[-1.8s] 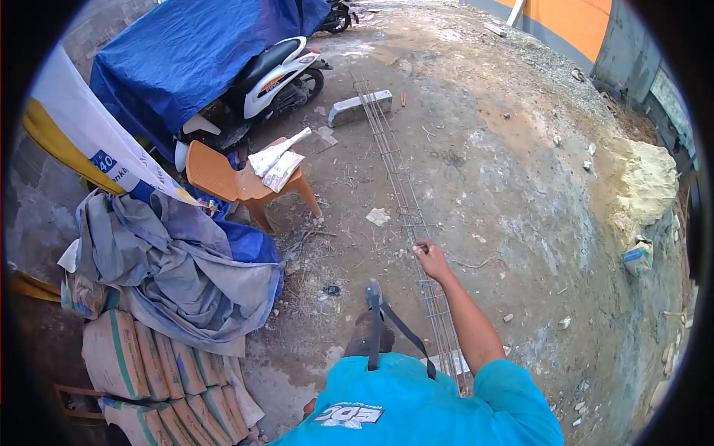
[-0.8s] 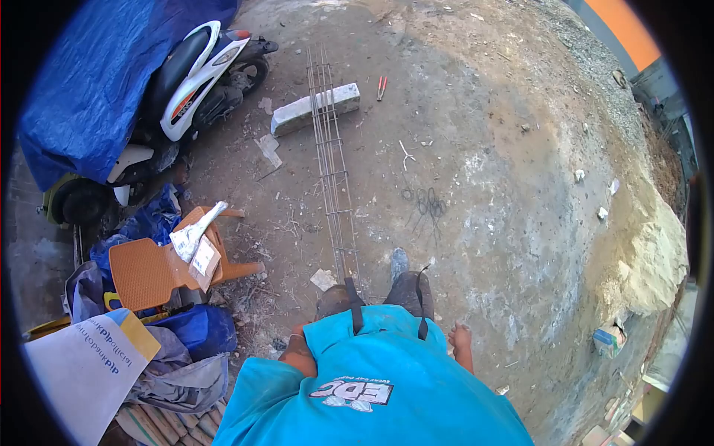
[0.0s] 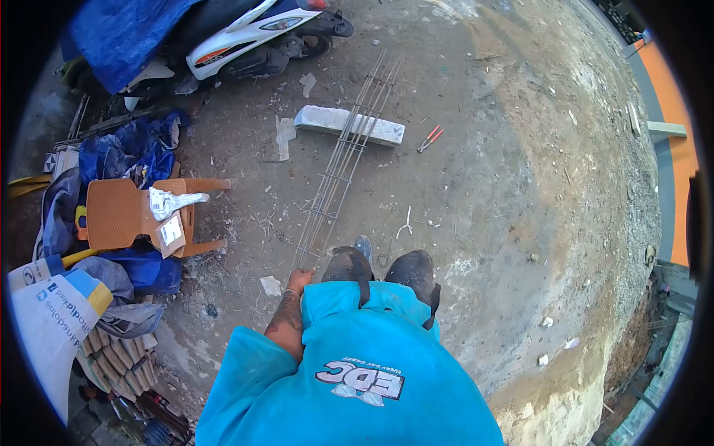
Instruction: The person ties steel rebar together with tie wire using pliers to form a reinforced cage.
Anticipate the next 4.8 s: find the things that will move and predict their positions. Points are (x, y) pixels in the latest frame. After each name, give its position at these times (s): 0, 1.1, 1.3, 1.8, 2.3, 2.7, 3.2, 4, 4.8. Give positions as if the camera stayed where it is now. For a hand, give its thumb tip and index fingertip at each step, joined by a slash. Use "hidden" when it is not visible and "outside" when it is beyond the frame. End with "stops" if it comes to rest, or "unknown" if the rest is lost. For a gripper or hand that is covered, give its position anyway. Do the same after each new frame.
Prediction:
left hand: (314, 267)/(310, 279) (374, 157)/(363, 158) (370, 151)/(358, 151) (369, 148)/(363, 149) (361, 141)/(358, 151) (358, 144)/(355, 149) (368, 147)/(362, 149) (357, 189)/(345, 186) (389, 226)/(386, 226)
right hand: (428, 327)/(429, 327) (414, 134)/(407, 129) (373, 144)/(364, 139) (372, 147)/(365, 142) (369, 151)/(363, 145) (370, 153)/(368, 146) (371, 152)/(369, 149) (366, 169)/(357, 161) (363, 172)/(350, 171)

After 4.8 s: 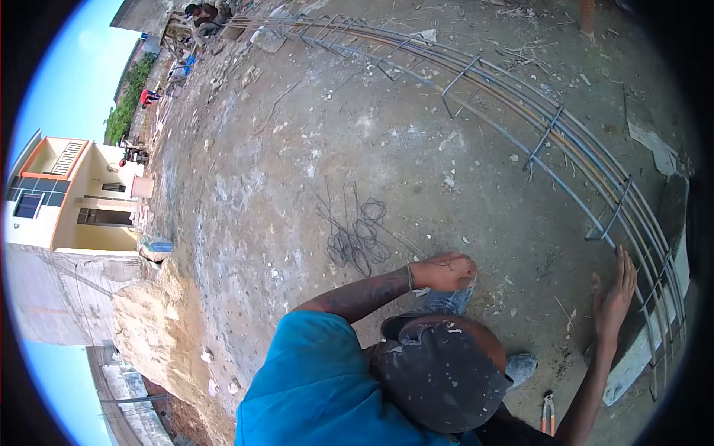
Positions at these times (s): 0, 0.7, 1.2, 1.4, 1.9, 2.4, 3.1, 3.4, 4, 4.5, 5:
looped length of tie wire: (369, 213) (369, 211) (354, 185) (434, 204) (581, 363) (590, 337) (613, 325) (610, 328) (611, 333) (612, 323) (616, 317)
left hand: (465, 284)/(469, 275) (368, 203)/(367, 191) (335, 176)/(339, 180) (406, 192)/(413, 198) (604, 311)/(612, 283) (640, 316)/(638, 296) (650, 306)/(654, 294) (652, 307)/(651, 302) (639, 326)/(646, 309) (631, 307)/(631, 291) (637, 304)/(627, 301)
right hand: (603, 277)/(622, 247) (604, 279)/(622, 251) (598, 281)/(622, 251) (555, 307)/(595, 273) (621, 345)/(618, 328) (620, 321)/(621, 312) (634, 306)/(633, 299) (627, 316)/(629, 310) (634, 311)/(633, 307) (646, 307)/(632, 311) (643, 302)/(637, 301)

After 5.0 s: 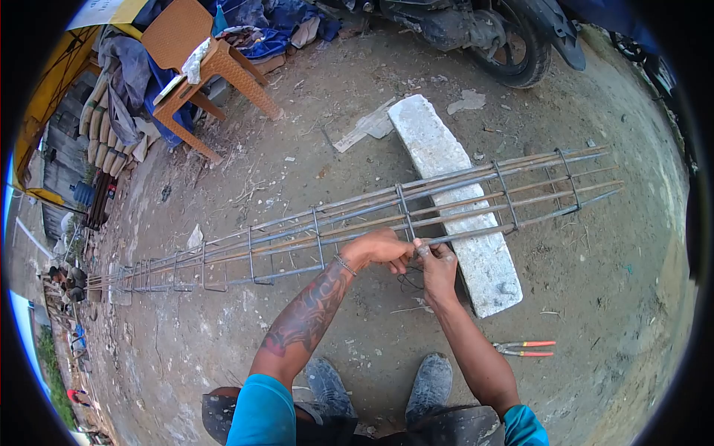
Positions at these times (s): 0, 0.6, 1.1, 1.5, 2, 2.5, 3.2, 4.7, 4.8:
looped length of tie wire: (413, 277) (418, 267) (418, 281) (423, 291) (421, 269) (415, 247) (391, 236) (411, 252) (412, 251)
left hand: (411, 250)/(405, 260) (414, 239)/(416, 249) (409, 244)/(406, 253) (410, 247)/(405, 244) (416, 257)/(415, 249) (418, 261)/(413, 249) (410, 247)/(411, 248) (407, 253)/(406, 246) (406, 254)/(405, 248)
right hand: (417, 241)/(418, 244) (417, 244)/(418, 254) (417, 249)/(422, 254) (420, 257)/(425, 252) (421, 265)/(419, 253) (435, 245)/(421, 256) (420, 257)/(427, 249) (415, 263)/(421, 253) (417, 265)/(422, 254)

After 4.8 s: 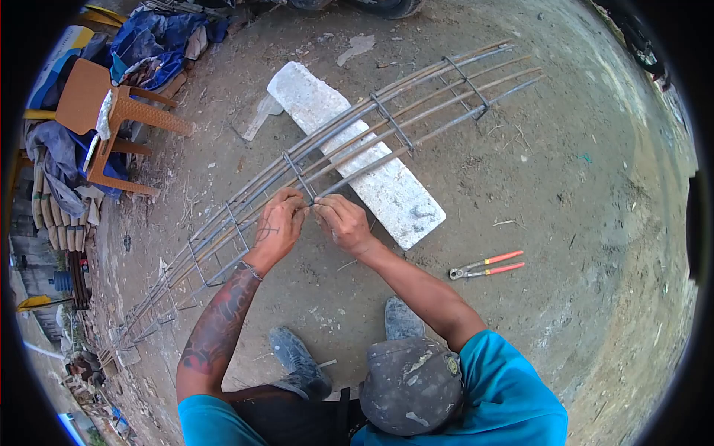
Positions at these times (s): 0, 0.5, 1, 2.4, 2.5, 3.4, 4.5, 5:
orange-handled pliers: (486, 266) (486, 266) (464, 303) (305, 263) (305, 262) (335, 231) (326, 248) (301, 265)
looped length of tie wire: (309, 206) (317, 206) (320, 203) (317, 205) (316, 204) (318, 213) (326, 206) (336, 208)
left hand: (303, 212)/(302, 207) (303, 211)/(303, 209) (302, 211)/(306, 209) (297, 215)/(301, 216) (297, 215)/(301, 217) (342, 225)/(336, 201) (354, 241)/(345, 231) (356, 204)/(344, 197)
right hand: (321, 218)/(318, 206) (467, 277)/(478, 251) (467, 293)/(473, 301) (307, 261)/(317, 254) (306, 261)/(315, 256) (342, 240)/(347, 225) (316, 278)/(334, 275) (296, 286)/(308, 295)

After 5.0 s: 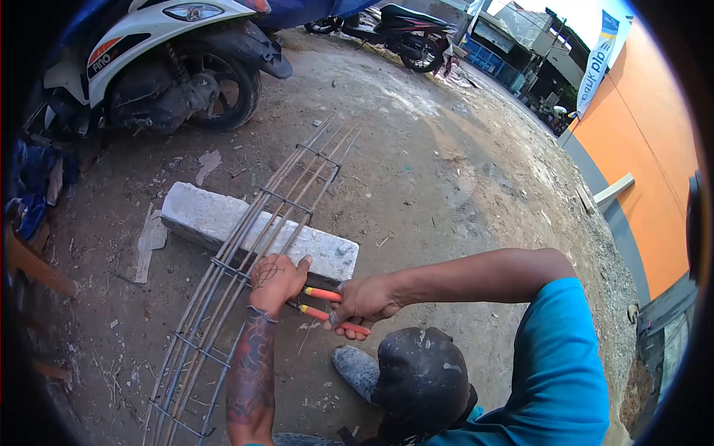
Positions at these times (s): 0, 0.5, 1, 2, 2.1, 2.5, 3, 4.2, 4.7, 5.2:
orange-handled pliers: (318, 304) (309, 292) (306, 267) (327, 267) (327, 283) (324, 290) (307, 303) (303, 319) (297, 315) (314, 300)
looped length of tie wire: (283, 284) (291, 283) (291, 283) (291, 283) (291, 283) (298, 294) (306, 307) (316, 298) stops
left hand: (309, 260)/(287, 269) (252, 256)/(245, 252) (335, 254)/(323, 254) (337, 259)/(328, 257) (342, 275)/(332, 273) (309, 301)/(281, 266) (307, 327)/(297, 329) (336, 300)/(330, 283) (343, 296)/(336, 278) (325, 309)/(321, 292)
right hand: (322, 328)/(333, 331) (342, 308)/(351, 306) (348, 244)/(341, 240) (355, 270)/(338, 244) (363, 286)/(354, 265) (338, 300)/(337, 299) (338, 306)/(327, 306) (328, 326)/(310, 315) (327, 319)/(310, 318) (340, 303)/(324, 302)

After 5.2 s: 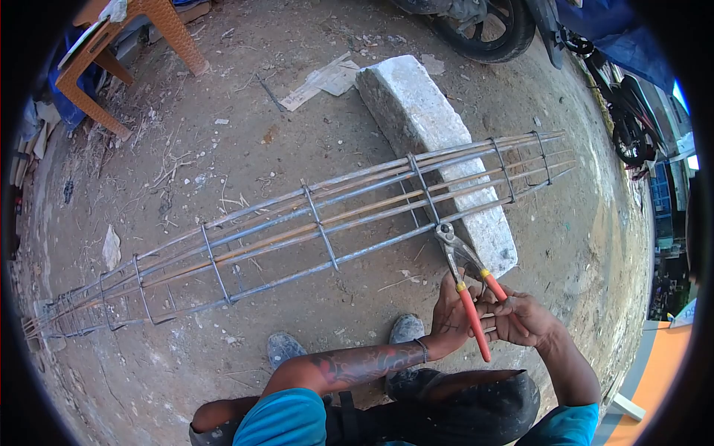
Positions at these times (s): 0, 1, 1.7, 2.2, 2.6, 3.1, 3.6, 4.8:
orange-handled pliers: (473, 282) (471, 285) (470, 289) (474, 286) (477, 293) (466, 292) (483, 275) (451, 277)
looped length of tie wire: (457, 270) (460, 289) (468, 289) (473, 286) (477, 283) (491, 266) (482, 269) hidden
left hand: (474, 297)/(475, 276) (436, 242)/(464, 241) (446, 253)/(467, 260) (461, 258)/(465, 267) (466, 251)/(470, 262) (475, 243)/(481, 251) (477, 255)/(477, 257) (421, 246)/(420, 227)
right hand: (497, 309)/(476, 290) (495, 317)/(499, 309) (502, 310)/(487, 315) (509, 307)/(488, 306) (511, 336)/(499, 323) (508, 315)/(489, 317) (526, 292)/(509, 294) (449, 298)/(449, 292)

